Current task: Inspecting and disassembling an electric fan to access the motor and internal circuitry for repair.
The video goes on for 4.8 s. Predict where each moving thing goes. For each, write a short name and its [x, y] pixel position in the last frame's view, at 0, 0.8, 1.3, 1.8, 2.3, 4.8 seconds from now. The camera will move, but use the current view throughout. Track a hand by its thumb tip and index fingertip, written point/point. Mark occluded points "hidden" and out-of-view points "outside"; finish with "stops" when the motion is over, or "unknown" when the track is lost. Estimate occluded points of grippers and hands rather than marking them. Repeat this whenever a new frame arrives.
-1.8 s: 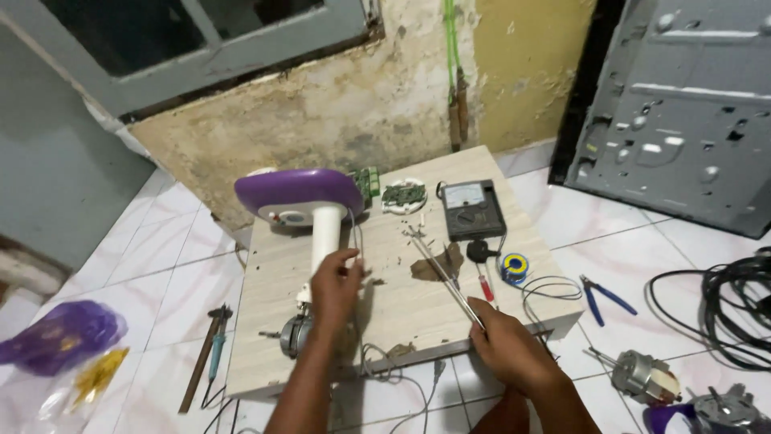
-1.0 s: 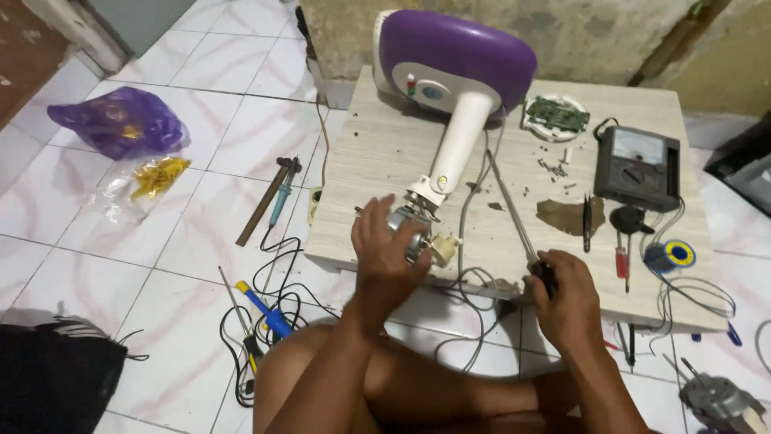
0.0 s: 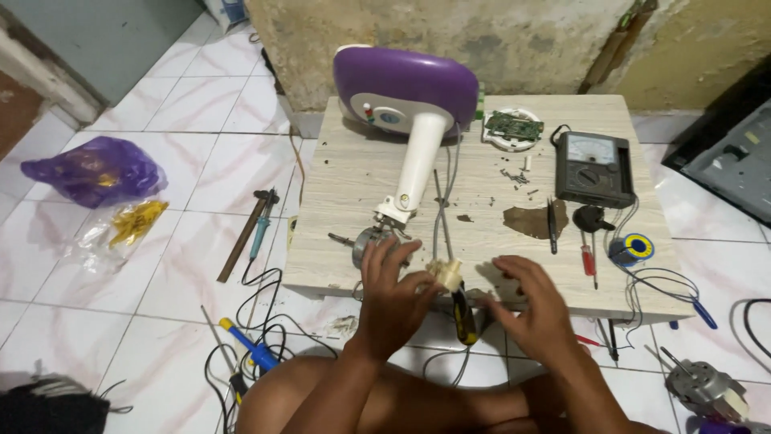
cream plastic gearbox: [447, 275] [511, 284] [479, 299] [468, 303] [475, 292] [180, 269]
left hand: [442, 287]/[431, 284] [464, 312]/[449, 284] [483, 343]/[461, 278] [472, 331]/[457, 278] [449, 302]/[449, 282] [146, 266]/[142, 267]
right hand: [483, 304]/[496, 263] [510, 305]/[535, 265] [486, 320]/[519, 294] [493, 311]/[495, 287] [505, 307]/[503, 290] unknown

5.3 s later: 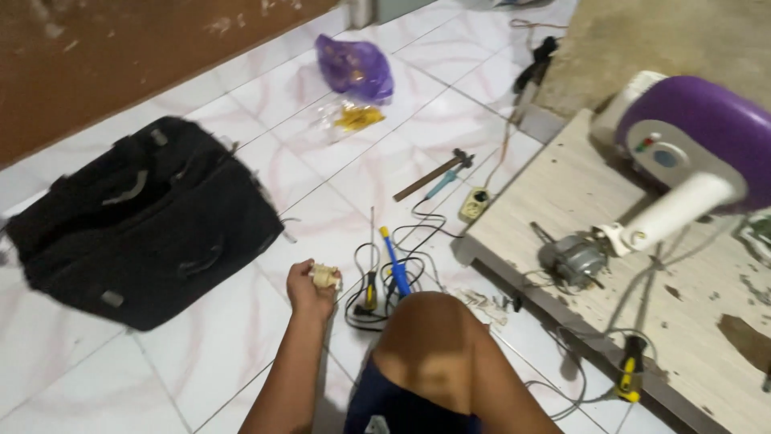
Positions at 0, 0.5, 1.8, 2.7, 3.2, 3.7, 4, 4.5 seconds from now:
long screwdriver with black and yellow handle: [642, 316] [642, 316] [642, 316] [692, 318] stops
cream plastic gearbox: [323, 276] [335, 281] hidden hidden [340, 283] stops
purple and white fan body: [699, 163] [699, 163] [699, 163] [709, 152] [710, 167] [712, 169] [711, 170] [712, 177]
metal motor housing with rotor shaft: [573, 258] [573, 258] [568, 258] [575, 252] [565, 252] [584, 281] [591, 295] [599, 306]
left hand: [305, 257]/[315, 257] [343, 285]/[327, 264] [578, 281]/[551, 244] [579, 266]/[560, 240] [545, 232]/[565, 242] [574, 273]/[574, 253] [588, 299]/[585, 270] [599, 308]/[599, 277]

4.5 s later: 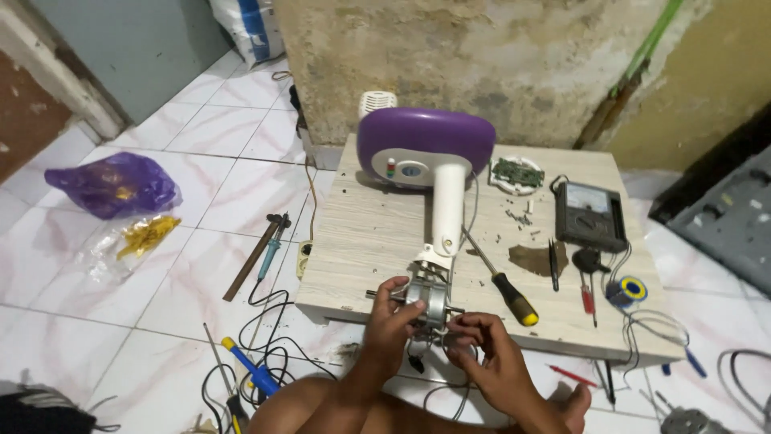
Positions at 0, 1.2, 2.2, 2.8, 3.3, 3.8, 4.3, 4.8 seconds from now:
metal motor housing with rotor shaft: [422, 303] [440, 289] [426, 286] [411, 286] [414, 283] [403, 283] stops
copper-wound motor stator: hidden hidden [439, 300] [480, 301] [526, 299] [504, 300] stops
round metal motor end cover: hidden hidden [452, 301] [505, 303] [542, 313] [520, 319] stops
left hand: [419, 308]/[410, 279] [420, 301]/[414, 275] [417, 296]/[409, 278] [405, 292]/[402, 277] [416, 292]/[406, 273] [370, 281]/[362, 267] [369, 281]/[373, 275] [388, 302]/[388, 300]
right hand: [453, 356]/[462, 322] [433, 327]/[435, 275] [436, 325]/[442, 281] [482, 330]/[492, 282] [518, 322]/[550, 297] [497, 328]/[531, 292] stops

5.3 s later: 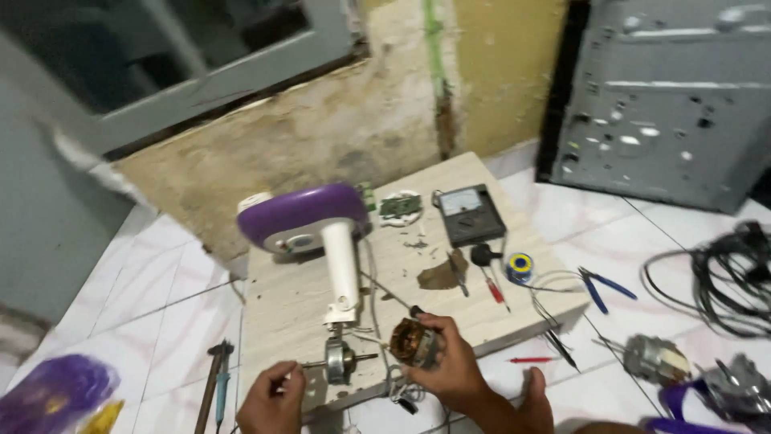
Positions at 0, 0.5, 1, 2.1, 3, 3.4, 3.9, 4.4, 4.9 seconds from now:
copper-wound motor stator: [411, 342] [403, 350] [406, 339] [397, 351] [380, 362] [387, 365] [385, 356] [370, 359] [366, 360]
round metal motor end cover: [430, 350] [423, 357] [425, 343] [411, 364] [401, 360] [408, 368] [408, 357] [393, 354] [387, 347]
left hand: [302, 371]/[295, 367] [403, 263]/[403, 264] [341, 301]/[332, 288] [345, 367]/[327, 348] [396, 376]/[370, 340] [399, 379]/[375, 343] [396, 375]/[369, 344] [385, 371]/[365, 346] [366, 367]/[356, 346]
right hand: [409, 371]/[425, 322] [405, 383]/[416, 334] [405, 370]/[420, 323] [404, 384]/[412, 339] [391, 396]/[392, 342] [394, 394]/[394, 346] [399, 390]/[397, 338] [393, 388]/[392, 334] [404, 380]/[403, 327]

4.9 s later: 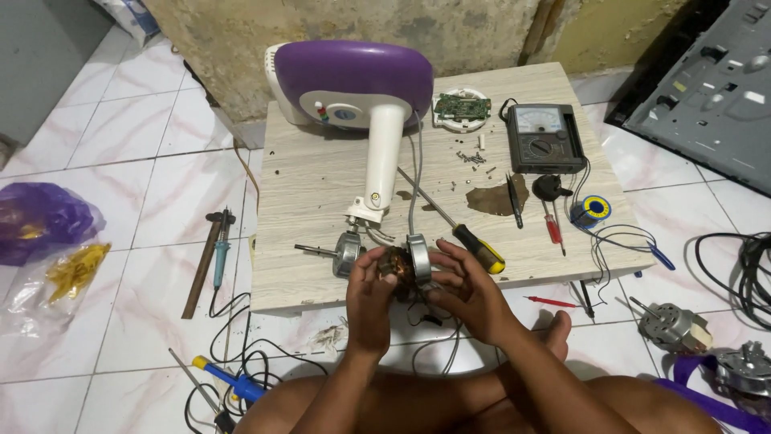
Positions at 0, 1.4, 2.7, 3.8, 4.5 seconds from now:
copper-wound motor stator: [395, 268] [371, 275] stops
round metal motor end cover: [419, 259] [508, 224] stops
left hand: [395, 275]/[385, 251] [346, 278]/[358, 243] [350, 282]/[358, 246] stops
right hand: [433, 297]/[441, 243] [537, 225]/[520, 225] [521, 234]/[519, 218] [514, 237]/[530, 222] [513, 241]/[536, 215]

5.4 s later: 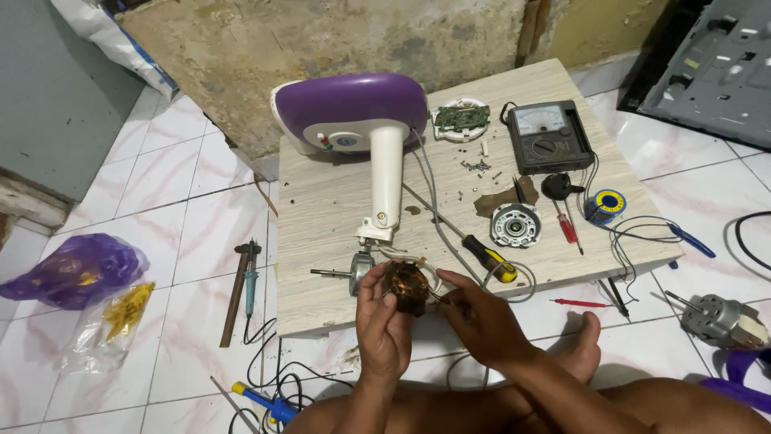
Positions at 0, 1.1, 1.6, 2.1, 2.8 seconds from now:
copper-wound motor stator: [406, 287] [440, 285] [439, 284] [440, 285] [436, 277]
left hand: [394, 300]/[385, 265] [442, 314]/[424, 270] [442, 314]/[418, 269] [443, 312]/[419, 266] [436, 306]/[426, 275]
right hand: [446, 315]/[440, 274] [487, 276]/[473, 256] [475, 287]/[470, 254] [466, 297]/[467, 268] [463, 293]/[460, 264]

